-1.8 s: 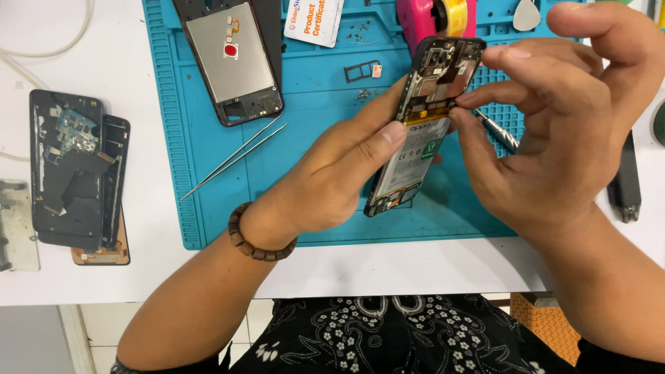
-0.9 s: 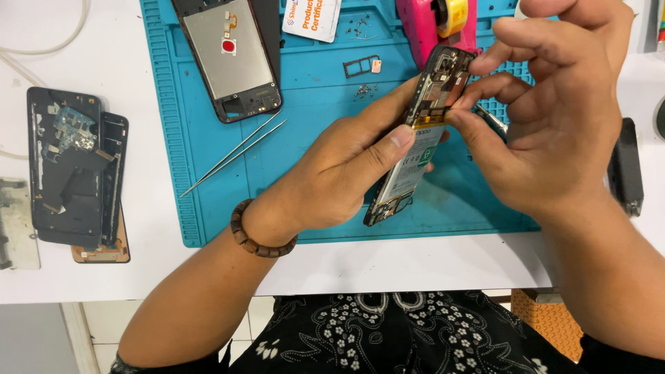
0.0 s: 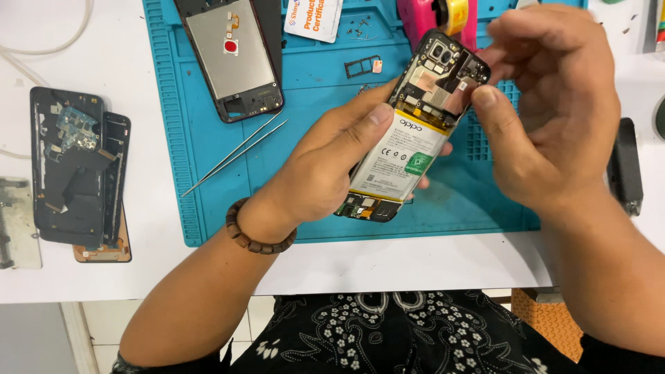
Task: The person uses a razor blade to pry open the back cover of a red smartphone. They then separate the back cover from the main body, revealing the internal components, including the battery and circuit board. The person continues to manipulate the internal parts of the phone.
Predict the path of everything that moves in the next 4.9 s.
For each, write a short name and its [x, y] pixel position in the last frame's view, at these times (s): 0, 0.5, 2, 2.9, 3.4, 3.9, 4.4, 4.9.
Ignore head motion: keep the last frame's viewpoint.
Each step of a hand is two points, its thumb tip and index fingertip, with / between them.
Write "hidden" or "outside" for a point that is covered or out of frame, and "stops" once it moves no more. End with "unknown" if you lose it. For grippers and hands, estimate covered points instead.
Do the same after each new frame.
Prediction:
opened smartphone body with exposed battery: [416, 129] [415, 93] [387, 106] [408, 163] [405, 160] [400, 148] [403, 155] [405, 159]
left hand: [387, 112]/[434, 83] [284, 61]/[409, 27] [420, 160]/[379, 47] [435, 226]/[430, 137] [435, 226]/[423, 149] [429, 215]/[423, 130] [429, 224]/[430, 159] [433, 229]/[422, 178]
right hand: [484, 84]/[513, 23] [514, 75]/[509, 21] [486, 94]/[496, 39] [444, 161]/[485, 146] [439, 168]/[483, 122] [433, 169]/[482, 119] [436, 176]/[475, 128] [438, 168]/[450, 147]

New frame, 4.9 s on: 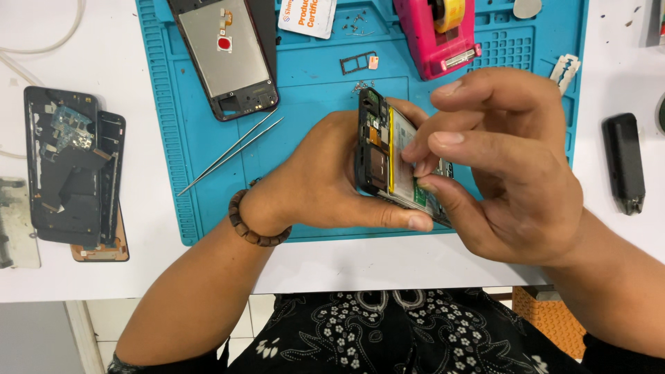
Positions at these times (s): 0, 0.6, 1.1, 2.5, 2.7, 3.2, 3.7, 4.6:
left hand: [430, 228]/[419, 175] [426, 229]/[412, 178] [426, 231]/[438, 127] [427, 223]/[426, 143] [428, 228]/[422, 161] [428, 235]/[418, 173] [424, 235]/[432, 139] [421, 218]/[416, 131]
right hand: [436, 165]/[447, 143] [433, 170]/[424, 151] [431, 166]/[410, 162] [433, 165]/[464, 128] [427, 170]/[453, 128] [425, 168]/[432, 138] [436, 163]/[435, 143] [426, 169]/[414, 147]

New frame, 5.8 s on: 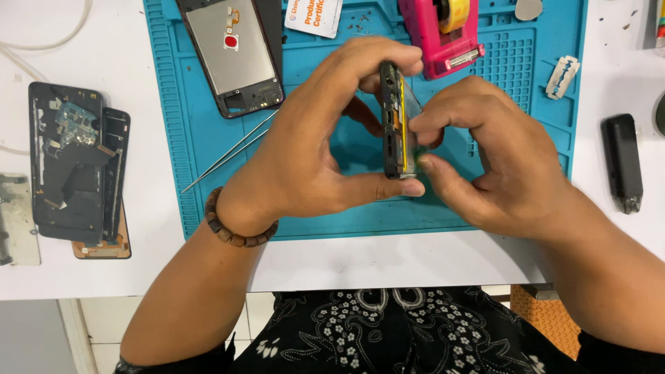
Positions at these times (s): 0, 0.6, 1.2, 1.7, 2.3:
opened smartphone body with exposed battery: [403, 123] [398, 113] [393, 112] [396, 116] [399, 121]
left hand: [425, 187]/[414, 57] [417, 174]/[403, 38] [410, 174]/[400, 38] [414, 176]/[408, 45] [417, 178]/[410, 50]
right hand: [424, 153]/[423, 127] [424, 150]/[428, 146] [409, 166]/[416, 135] [413, 152]/[415, 155] [420, 159]/[413, 161]

